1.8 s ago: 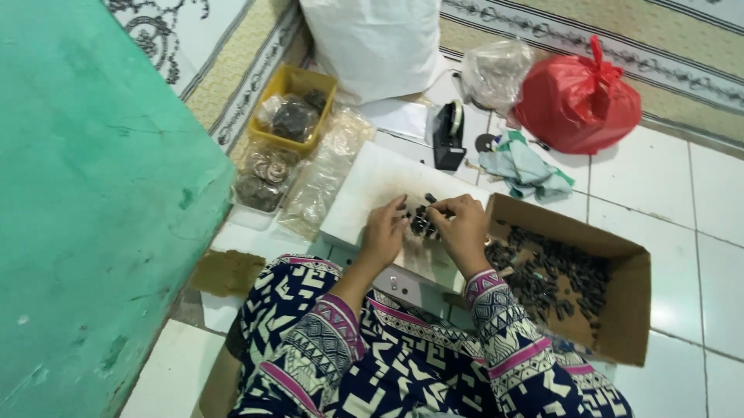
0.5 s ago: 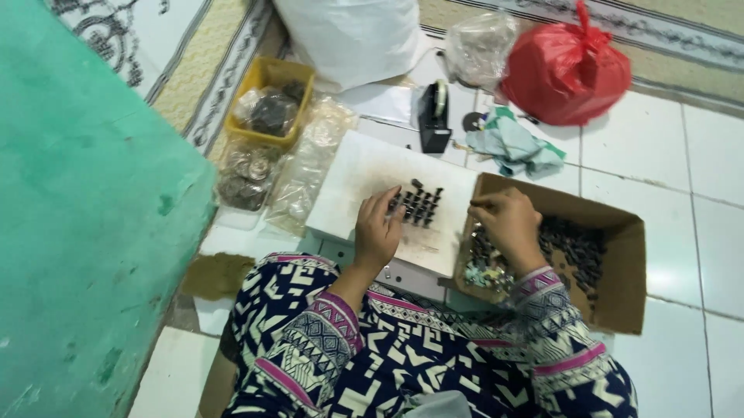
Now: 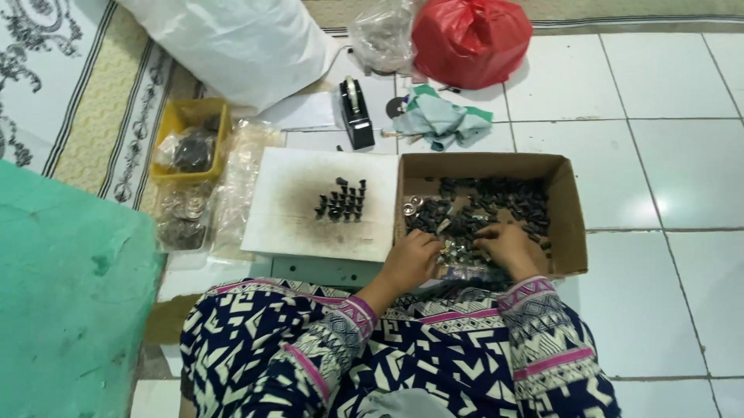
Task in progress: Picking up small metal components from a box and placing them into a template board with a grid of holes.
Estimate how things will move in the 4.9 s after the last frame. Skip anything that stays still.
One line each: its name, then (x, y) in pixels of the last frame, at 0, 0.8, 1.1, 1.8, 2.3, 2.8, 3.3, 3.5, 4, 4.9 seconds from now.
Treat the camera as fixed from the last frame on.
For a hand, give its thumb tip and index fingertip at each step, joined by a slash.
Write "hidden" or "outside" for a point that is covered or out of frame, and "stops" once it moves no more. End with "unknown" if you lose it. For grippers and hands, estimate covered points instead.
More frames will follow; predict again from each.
small dark metal component: hidden (448, 232) (407, 262) (382, 275) (382, 269) (385, 267) (384, 270) (385, 271) (386, 261) (382, 263)
left hand: (434, 255)/(441, 247) (434, 247)/(440, 236) (402, 268)/(404, 260) (375, 285)/(376, 277) (377, 277)/(377, 270) (377, 274)/(377, 262) (378, 277)/(378, 267) (380, 281)/(380, 271) (379, 271)/(379, 260) (372, 270)/(373, 260)
right hand: (475, 245)/(477, 237) (445, 244)/(448, 235) (412, 271)/(407, 258) (386, 281)/(389, 273) (385, 274)/(386, 268) (384, 270)/(383, 265) (383, 275)/(384, 273) (387, 275)/(386, 274) (389, 267)/(388, 255) (381, 266)/(385, 259)

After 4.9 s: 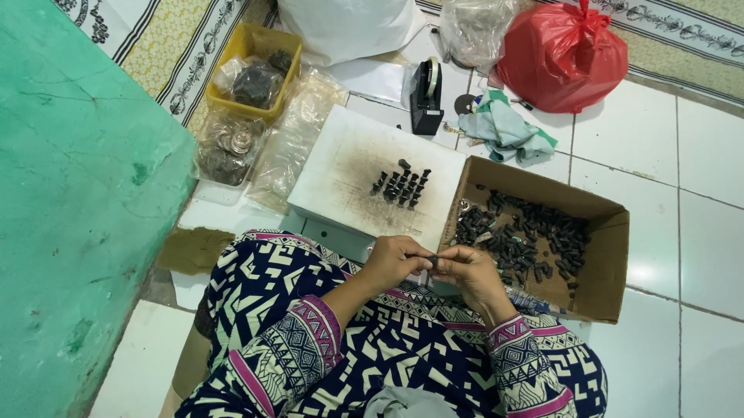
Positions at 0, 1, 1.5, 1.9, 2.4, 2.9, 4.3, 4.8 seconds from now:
small dark metal component: (434, 259) (413, 202) (391, 164) (387, 165) stops
left hand: (426, 264)/(431, 254) (403, 204)/(404, 202) (361, 159)/(362, 142) (364, 159)/(365, 142) (364, 160)/(365, 146) (431, 219)/(433, 200) (500, 264)/(505, 258) (479, 254)/(473, 241)
right hand: (434, 262)/(437, 256) (415, 201)/(416, 197) (392, 159)/(395, 158) (388, 160)/(391, 160) (398, 155)/(399, 154) (528, 257)/(531, 253) (519, 258)/(520, 263) (489, 250)/(480, 246)

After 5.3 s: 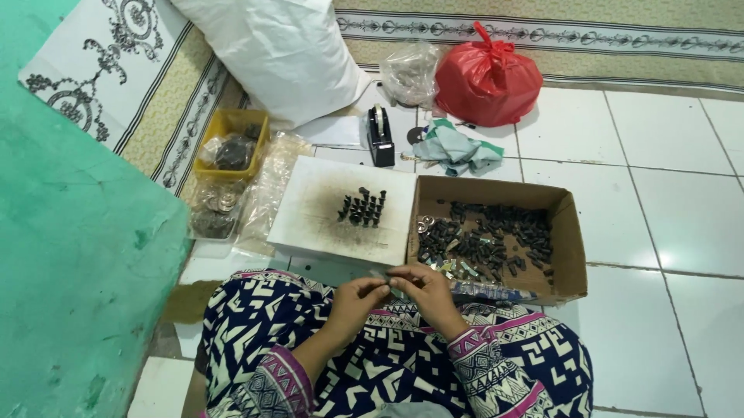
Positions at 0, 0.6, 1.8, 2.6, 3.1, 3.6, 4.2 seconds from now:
small dark metal component: (388, 282) (400, 275) (399, 279) (400, 277) (372, 227) (345, 176) (346, 178)
left hand: (386, 292)/(391, 286) (392, 288)/(389, 277) (394, 285)/(394, 279) (394, 280)/(395, 272) (366, 228)/(367, 220) (318, 170)/(323, 162) (323, 168)/(326, 160)
right hand: (394, 282)/(389, 274) (403, 272)/(403, 271) (400, 282)/(402, 281) (398, 275)/(400, 275) (370, 230)/(375, 227) (349, 172)/(351, 169) (350, 173)/(349, 172)

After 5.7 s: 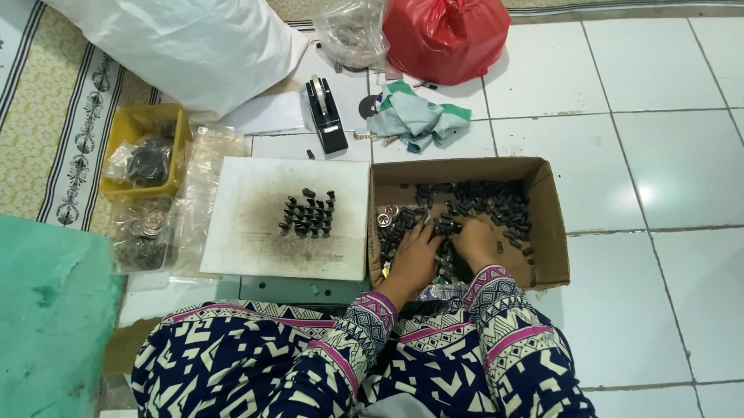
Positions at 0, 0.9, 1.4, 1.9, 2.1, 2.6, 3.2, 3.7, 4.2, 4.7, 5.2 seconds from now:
small dark metal component: hidden hidden (400, 257) (349, 272) (342, 263) (337, 276) (308, 256) (273, 213) (271, 215) (280, 218) (280, 218)
left hand: (435, 262)/(440, 238) (413, 263)/(420, 238) (389, 272)/(390, 262) (344, 287)/(339, 280) (331, 293)/(326, 281) (330, 292)/(327, 280) (299, 267)/(296, 256) (259, 229)/(242, 208) (260, 234)/(249, 202) (263, 234)/(255, 207) (387, 256)/(394, 251)
right hand: (455, 235)/(455, 223) (440, 235)/(440, 233) (402, 262)/(402, 259) (349, 275)/(348, 271) (341, 269)/(339, 266) (330, 281)/(330, 279) (300, 261)/(301, 258) (267, 210)/(268, 207) (271, 210)/(271, 212) (337, 214)/(339, 206) (441, 246)/(443, 236)

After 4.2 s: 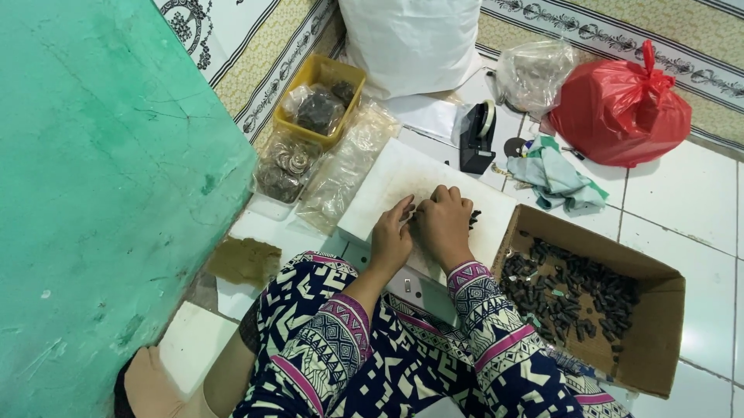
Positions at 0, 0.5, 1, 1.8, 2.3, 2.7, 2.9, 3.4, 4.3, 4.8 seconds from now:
left hand: (405, 228)/(411, 196) (420, 232)/(430, 207) (523, 305)/(532, 304) (529, 312)/(529, 303) (529, 315)/(529, 303) (528, 317)/(527, 307) (531, 313)/(534, 296) (528, 313)/(542, 296) (512, 312)/(510, 310) (511, 311)/(511, 305)
right hand: (424, 212)/(423, 213) (484, 243)/(487, 236) (547, 312)/(550, 304) (564, 303)/(560, 308) (554, 300)/(549, 294) (544, 302)/(545, 295) (539, 303)/(542, 299) (535, 312)/(539, 303) (531, 288)/(533, 285) (552, 295)/(553, 284)

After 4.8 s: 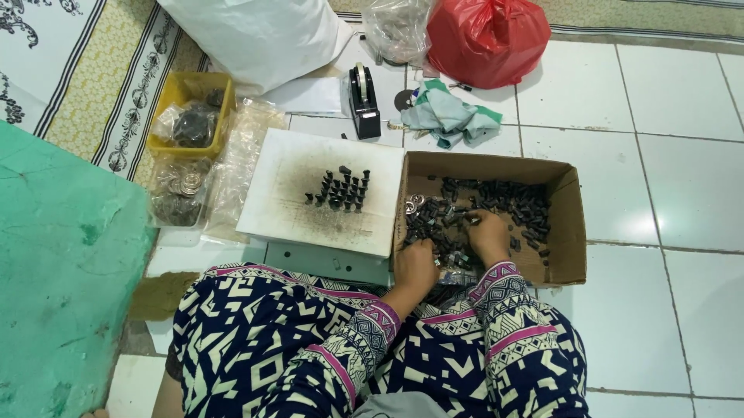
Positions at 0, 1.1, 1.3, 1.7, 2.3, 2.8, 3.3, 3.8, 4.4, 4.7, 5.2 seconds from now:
small dark metal component: (470, 219) (404, 256) (393, 266) (391, 268) (399, 278) (403, 279) (403, 277) (368, 227) (309, 167) (300, 170) (302, 174)
left hand: (430, 257)/(429, 251) (403, 269)/(398, 256) (394, 279)/(390, 266) (388, 278)/(386, 265) (395, 286)/(395, 276) (396, 286)/(397, 274) (396, 282)/(395, 269) (362, 233)/(362, 220) (286, 164)/(287, 158) stops
right hand: (468, 228)/(468, 218) (408, 256)/(412, 249) (396, 264)/(399, 258) (396, 267)/(398, 265) (402, 284)/(405, 280) (405, 282)/(408, 275) (404, 278)/(409, 272) (375, 234)/(377, 227) (316, 166)/(318, 160) (306, 165)/(306, 161) (308, 172)/(308, 168)

